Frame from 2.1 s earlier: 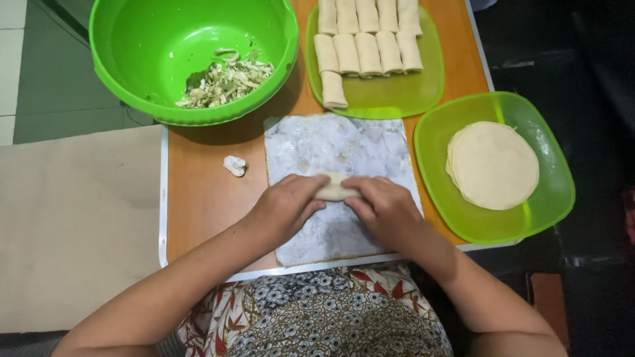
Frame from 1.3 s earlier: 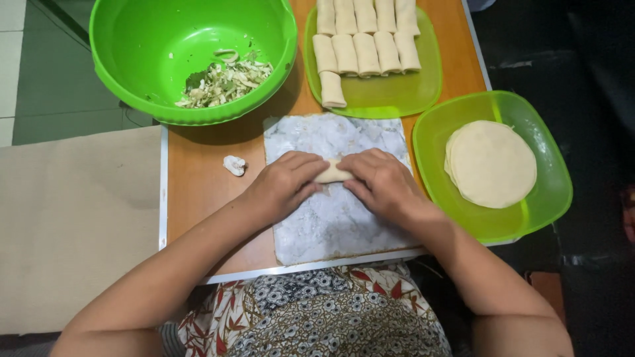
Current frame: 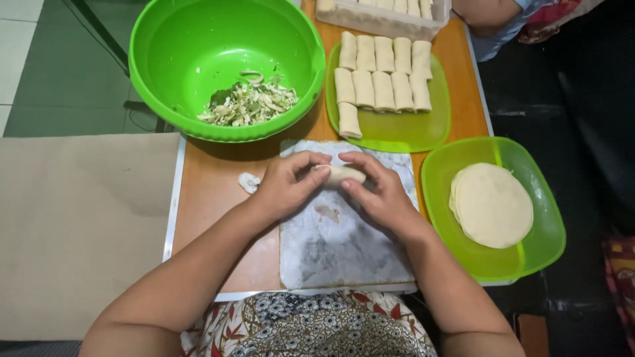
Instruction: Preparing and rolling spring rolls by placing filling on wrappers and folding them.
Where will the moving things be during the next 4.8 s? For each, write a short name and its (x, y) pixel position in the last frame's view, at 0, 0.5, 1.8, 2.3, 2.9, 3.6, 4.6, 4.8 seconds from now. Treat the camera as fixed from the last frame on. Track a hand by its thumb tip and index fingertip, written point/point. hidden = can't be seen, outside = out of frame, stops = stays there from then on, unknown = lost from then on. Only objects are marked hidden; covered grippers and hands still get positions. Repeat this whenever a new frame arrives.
rolled spring roll: (339, 176) (339, 182) (332, 186) (370, 144) (371, 121) (364, 124) (372, 130) (372, 130)
left hand: (326, 172)/(326, 164) (334, 185)/(342, 174) (334, 191)/(336, 171) (316, 159)/(306, 124) (312, 157)/(302, 121) (312, 162)/(309, 132) (382, 229)/(406, 214) (433, 240)/(461, 230)
right hand: (344, 184)/(343, 159) (352, 177)/(342, 172) (345, 189)/(342, 159) (378, 142)/(381, 121) (375, 117)/(381, 110) (376, 120)/(383, 120) (596, 190)/(594, 181) (574, 204)/(573, 195)

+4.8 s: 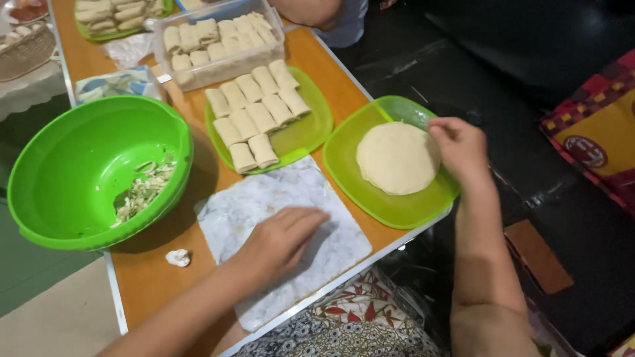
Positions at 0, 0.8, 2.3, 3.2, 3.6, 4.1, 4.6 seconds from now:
round spring roll wrapper: (398, 158) (398, 158) (407, 171) (404, 169) (389, 174) (271, 180) (266, 236)
left hand: (310, 237)/(323, 216) (380, 145)/(381, 126) (385, 145)/(386, 140) (392, 164)/(393, 155) (375, 172)/(383, 170) (239, 211)/(243, 194) (212, 245)/(204, 235)
right hand: (434, 131)/(431, 124) (404, 129)/(403, 119) (399, 140)/(395, 123) (413, 149)/(404, 143) (402, 152)/(393, 143) (289, 184)/(277, 180) (254, 214)/(252, 202)

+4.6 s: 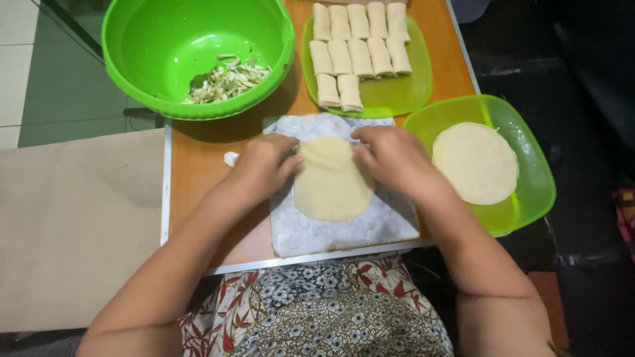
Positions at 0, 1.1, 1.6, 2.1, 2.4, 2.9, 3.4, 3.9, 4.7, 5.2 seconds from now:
round spring roll wrapper: (332, 178) (325, 220) (334, 182) (335, 175) (330, 179) (315, 179) (317, 179) (322, 181) (318, 179) (309, 176)
left hand: (300, 162)/(294, 150) (315, 199)/(338, 198) (310, 167)/(321, 167) (307, 239)/(324, 204) (311, 164)/(307, 145) (296, 159)/(291, 149) (302, 151)/(305, 133) (302, 150)/(300, 128) (294, 142)/(293, 124) (282, 149)/(274, 144)
right hand: (355, 151)/(355, 138) (361, 206)/(343, 201) (387, 165)/(377, 167) (398, 185)/(378, 176) (347, 153)/(346, 139) (324, 148)/(328, 139) (324, 146)/(326, 136) (332, 139)/(331, 134) (324, 144)/(323, 136) (305, 166)/(302, 157)

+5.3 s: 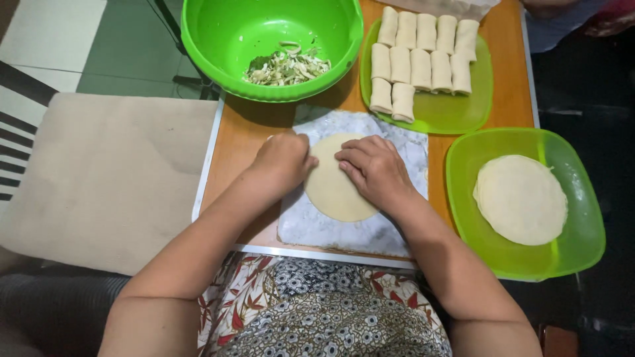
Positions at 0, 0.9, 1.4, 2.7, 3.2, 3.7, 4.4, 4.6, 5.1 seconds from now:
left hand: (315, 162)/(301, 153) (314, 162)/(309, 151) (307, 149)/(303, 139) (329, 147)/(326, 128) (333, 146)/(329, 142) (333, 142)/(332, 134) (332, 137)/(333, 132) (332, 138)/(333, 131) (339, 163)/(344, 148)
right hand: (341, 165)/(340, 156) (344, 169)/(342, 160) (345, 169)/(344, 160) (363, 144)/(359, 132) (364, 144)/(360, 134) (368, 142)/(366, 129) (373, 145)/(366, 133) (372, 146)/(366, 134) (358, 164)/(356, 158)

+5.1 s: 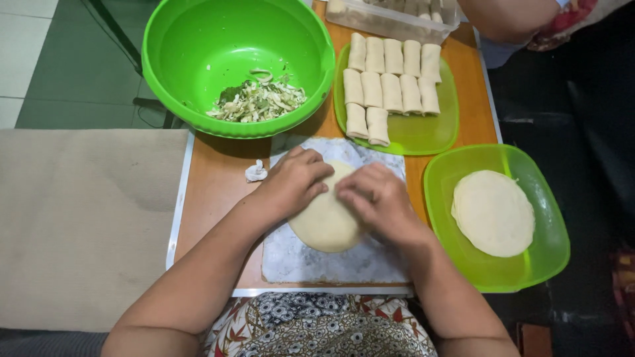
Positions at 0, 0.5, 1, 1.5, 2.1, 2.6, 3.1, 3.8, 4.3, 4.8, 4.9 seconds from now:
left hand: (325, 188)/(330, 174) (325, 187)/(326, 179) (319, 190)/(324, 180) (323, 191)/(326, 182) (358, 247)/(361, 235) (362, 226)/(378, 208) (328, 154)/(329, 144) (323, 165)/(322, 155) (306, 134)/(318, 136) (307, 139)/(323, 136) (306, 134)/(324, 137)
right hand: (345, 190)/(343, 184) (322, 256)/(319, 238) (316, 255)/(319, 245) (330, 241)/(329, 238) (371, 188)/(376, 187) (368, 183)/(369, 180) (348, 146)/(350, 140) (274, 124)/(255, 94) (247, 103)/(236, 79) (240, 117)/(227, 102) (244, 106)/(238, 90)

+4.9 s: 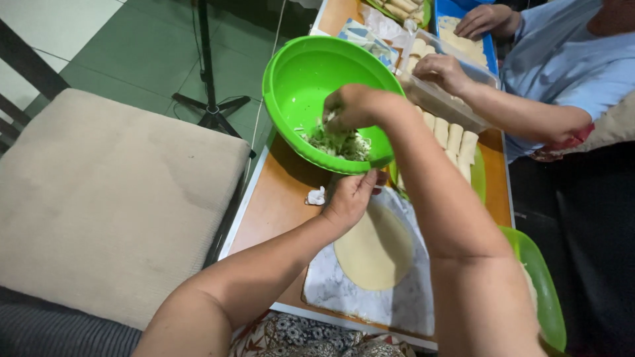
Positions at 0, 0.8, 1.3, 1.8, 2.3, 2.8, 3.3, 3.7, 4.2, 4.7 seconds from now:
shredded vegetable filling: (336, 140) (328, 138) (343, 136) (330, 139) (349, 148) (320, 142) (326, 144) (334, 138) (328, 138) (327, 140)
left hand: (374, 172)/(386, 179) (381, 177)/(390, 185) (380, 179)/(389, 188) (374, 186)/(380, 190) (378, 180)/(388, 188) (362, 181)/(369, 191) (366, 176)/(375, 187) (368, 175)/(376, 186) (371, 177)/(380, 188) (372, 177)/(382, 187)
right hand: (332, 135)/(327, 119) (347, 165)/(343, 127) (363, 143)/(351, 107) (313, 148)/(299, 135) (363, 152)/(346, 131) (338, 167)/(336, 132) (346, 134)/(341, 113) (367, 126)/(355, 114) (361, 137)/(349, 131) (363, 133)/(351, 119)

